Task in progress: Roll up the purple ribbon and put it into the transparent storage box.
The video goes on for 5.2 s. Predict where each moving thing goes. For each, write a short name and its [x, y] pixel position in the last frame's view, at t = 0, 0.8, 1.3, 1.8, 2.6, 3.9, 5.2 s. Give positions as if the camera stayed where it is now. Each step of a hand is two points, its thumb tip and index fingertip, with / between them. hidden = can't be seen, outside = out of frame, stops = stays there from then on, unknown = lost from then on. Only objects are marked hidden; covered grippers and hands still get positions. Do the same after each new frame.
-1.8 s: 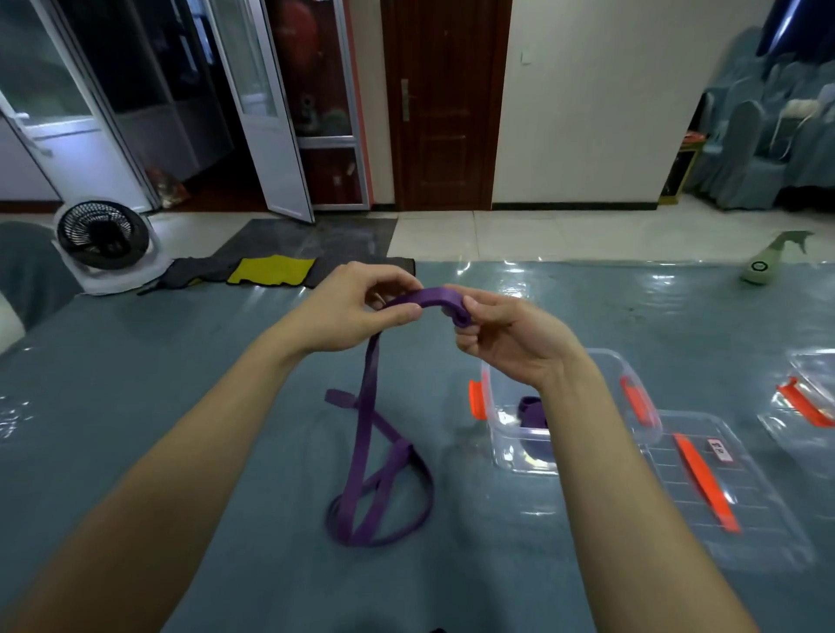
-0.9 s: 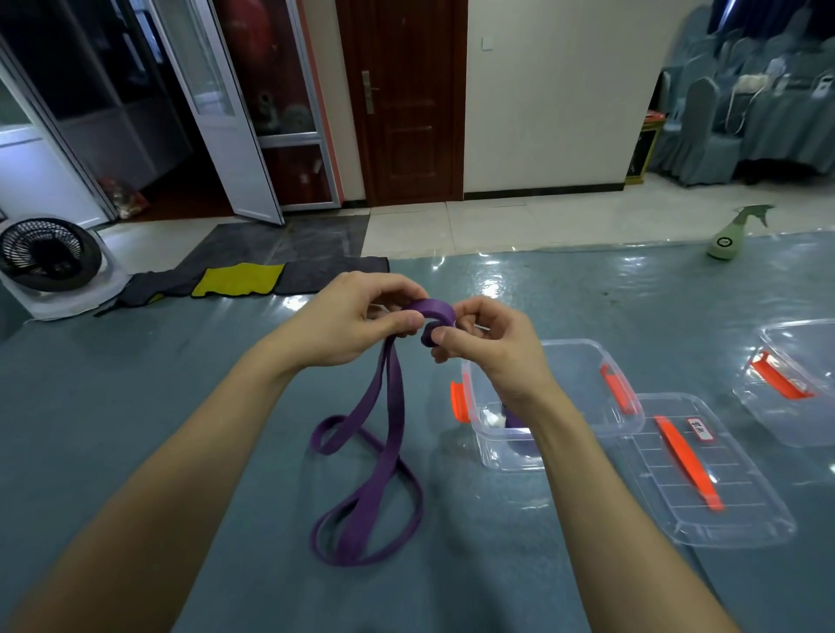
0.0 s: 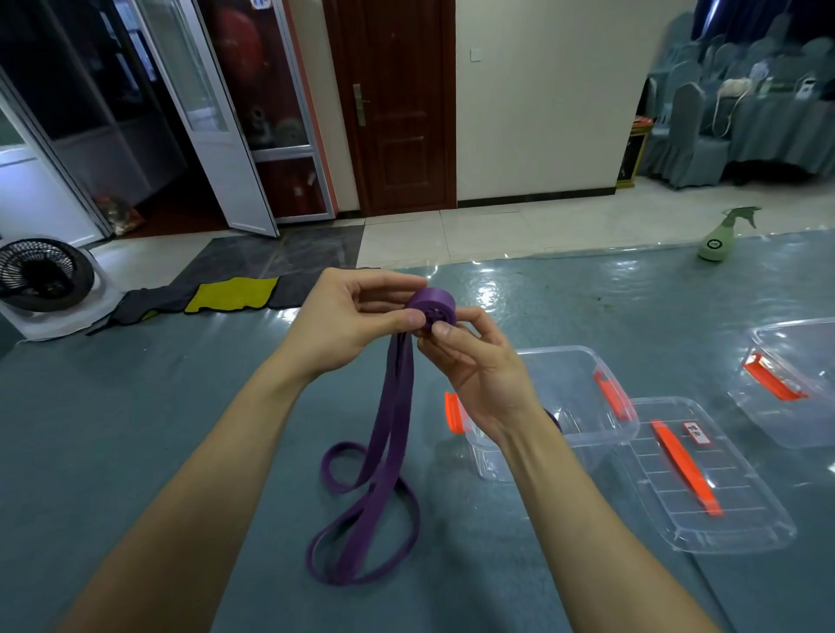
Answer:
purple ribbon: [411, 346] [440, 362] [561, 307] [581, 418] [608, 428] [626, 339] [675, 317]
left hand: [421, 320]/[424, 280] [449, 368]/[450, 319] [564, 340]/[553, 291] [609, 444]/[589, 410] [623, 454]/[609, 426] [633, 372]/[614, 341] [670, 342]/[659, 302]
right hand: [428, 335]/[446, 320] [452, 381]/[460, 353] [568, 325]/[556, 302] [585, 445]/[593, 419] [618, 454]/[614, 419] [649, 354]/[634, 346] [700, 333]/[667, 320]

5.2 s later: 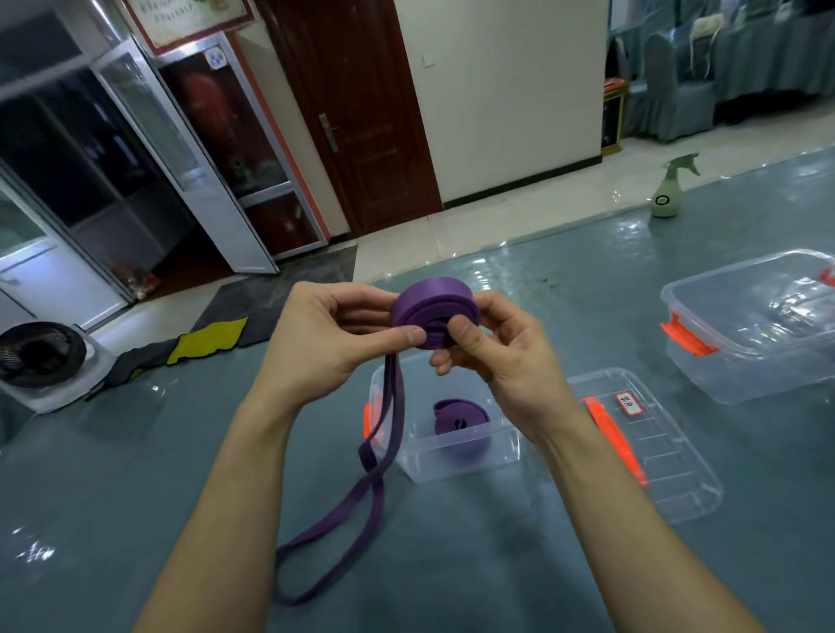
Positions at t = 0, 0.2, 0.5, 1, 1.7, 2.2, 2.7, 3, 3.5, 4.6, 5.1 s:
purple ribbon: [433, 311] [425, 319] [400, 363] [408, 402] [443, 450] [456, 411] [453, 384] [444, 433] [452, 379] [438, 400] [439, 377]
left hand: [419, 337]/[413, 300] [413, 347]/[405, 310] [398, 386]/[393, 354] [401, 414]/[398, 386] [432, 466]/[433, 445] [433, 439]/[433, 397] [432, 414]/[424, 380] [428, 444]/[428, 419] [435, 411]/[432, 375] [432, 430]/[430, 387] [422, 399]/[410, 370]
right hand: [452, 323]/[446, 312] [434, 334]/[435, 322] [407, 380]/[414, 354] [415, 413]/[417, 387] [449, 461]/[456, 440] [461, 424]/[462, 403] [463, 406]/[458, 384] [436, 461]/[444, 420] [461, 391]/[461, 367] [444, 415]/[448, 399] [452, 399]/[446, 373]

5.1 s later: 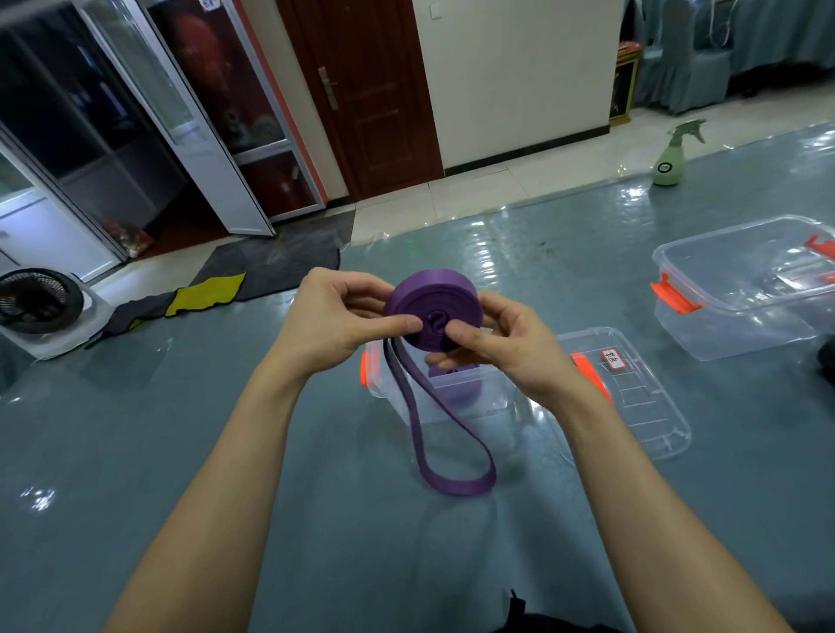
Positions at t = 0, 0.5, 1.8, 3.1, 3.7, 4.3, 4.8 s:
purple ribbon: [434, 309] [407, 369] [403, 374] [373, 384] [255, 351] [229, 335] [233, 321]
left hand: [419, 326]/[407, 303] [402, 369]/[396, 346] [396, 378]/[398, 352] [351, 394]/[357, 373] [238, 357]/[243, 331] [230, 344]/[221, 330] [231, 323]/[232, 300]
right hand: [446, 330]/[442, 309] [403, 373]/[424, 354] [407, 387]/[414, 369] [382, 383]/[385, 348] [263, 361]/[280, 351] [225, 349]/[250, 306] [234, 332]/[258, 323]

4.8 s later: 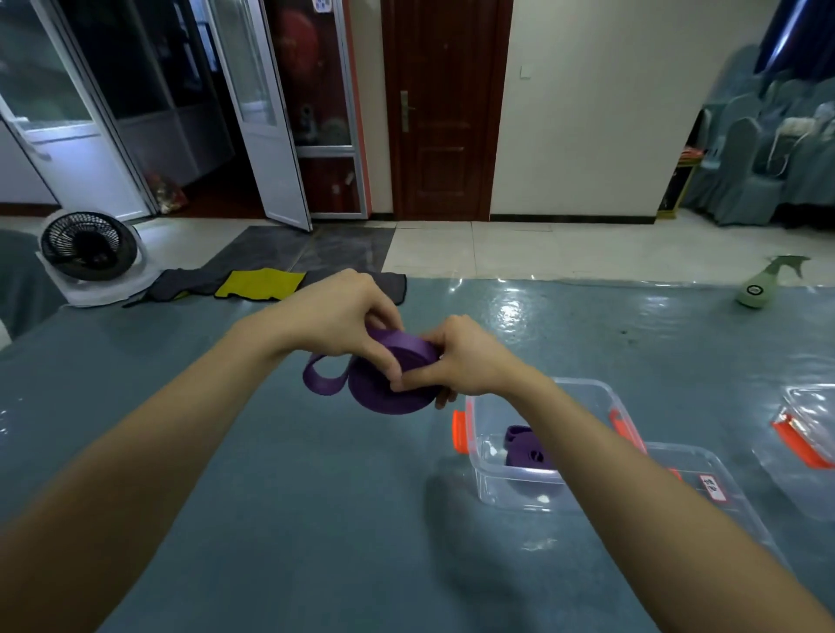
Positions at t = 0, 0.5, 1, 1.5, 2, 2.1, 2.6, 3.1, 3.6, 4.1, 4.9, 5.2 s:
purple ribbon: [394, 372] [436, 338] [467, 345] [519, 387] [541, 442] [532, 451] [523, 465] [522, 460] [552, 451] [535, 452] stops
clear lid with orange handle: [705, 496] [705, 496] [705, 496] [705, 496] [705, 496] [705, 496] [705, 496] [707, 526] [712, 540] [657, 434] [521, 432] [521, 431]
left hand: [403, 379]/[396, 347] [400, 316]/[406, 293] [438, 339]/[425, 316] [504, 368]/[499, 346] [522, 430]/[530, 410] [516, 436]/[522, 421] [512, 449]/[511, 440] [517, 444]/[504, 436] [591, 437]/[582, 426] [618, 398]/[588, 375] [471, 440]/[457, 425] [475, 434]/[451, 430]
right hand: [392, 384]/[411, 376] [440, 341]/[439, 343] [476, 343]/[467, 349] [512, 421]/[550, 358] [543, 463]/[576, 433] [534, 469]/[566, 438] [535, 484]/[556, 447] [694, 487]/[689, 487] [708, 528]/[744, 544] [746, 448]/[759, 427] [619, 442]/[626, 429] [615, 436]/[624, 443]

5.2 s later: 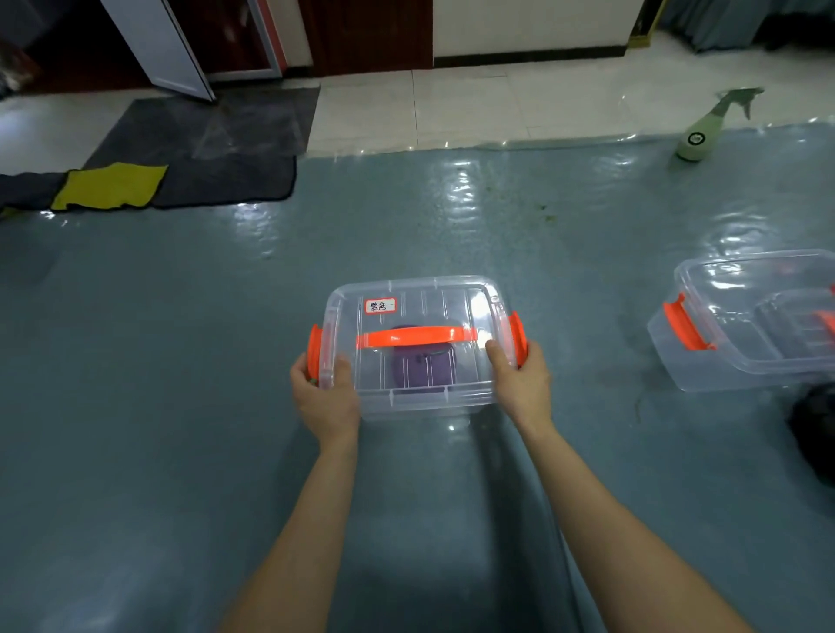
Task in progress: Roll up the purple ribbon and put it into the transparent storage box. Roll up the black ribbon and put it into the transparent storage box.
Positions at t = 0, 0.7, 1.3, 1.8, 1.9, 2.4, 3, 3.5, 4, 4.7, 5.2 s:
thin black ribbon: outside outside outside [820, 452] [827, 451] outside [691, 332] [577, 377] [603, 478] [558, 473] [551, 463]
left hand: [340, 358]/[317, 355] [356, 370]/[333, 351] [729, 485]/[716, 441] [736, 491]/[719, 446] [743, 492]/[724, 447] outside outside [598, 479]/[569, 392] [572, 466]/[571, 475] [547, 573]/[531, 558] [464, 613]/[467, 600]
right hand: [492, 342]/[506, 345] [515, 357]/[519, 358] outside outside outside outside [814, 428]/[820, 427] [756, 403]/[723, 397] [703, 495]/[685, 471] [623, 483]/[634, 498] [591, 448]/[578, 441]

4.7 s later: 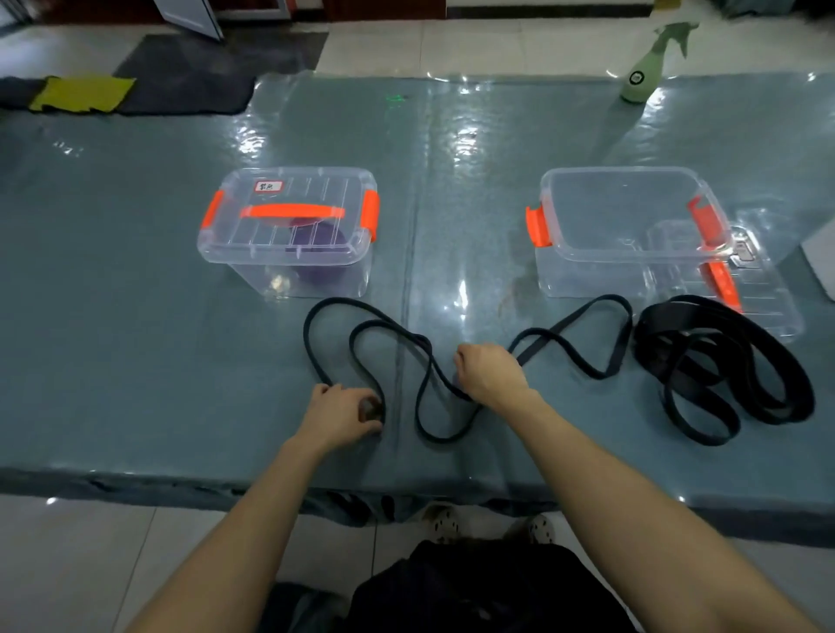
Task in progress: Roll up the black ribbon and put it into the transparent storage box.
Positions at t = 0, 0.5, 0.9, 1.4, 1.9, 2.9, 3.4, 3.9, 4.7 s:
thin black ribbon: [437, 365] [432, 356] [463, 241] outside outside outside [589, 199] [583, 238] [575, 224]
left hand: [384, 420]/[377, 411] [306, 440]/[313, 433] [392, 215]/[369, 167] outside unknown
right hand: [463, 357]/[472, 371] [442, 326]/[437, 324] [486, 124]/[457, 124] unknown

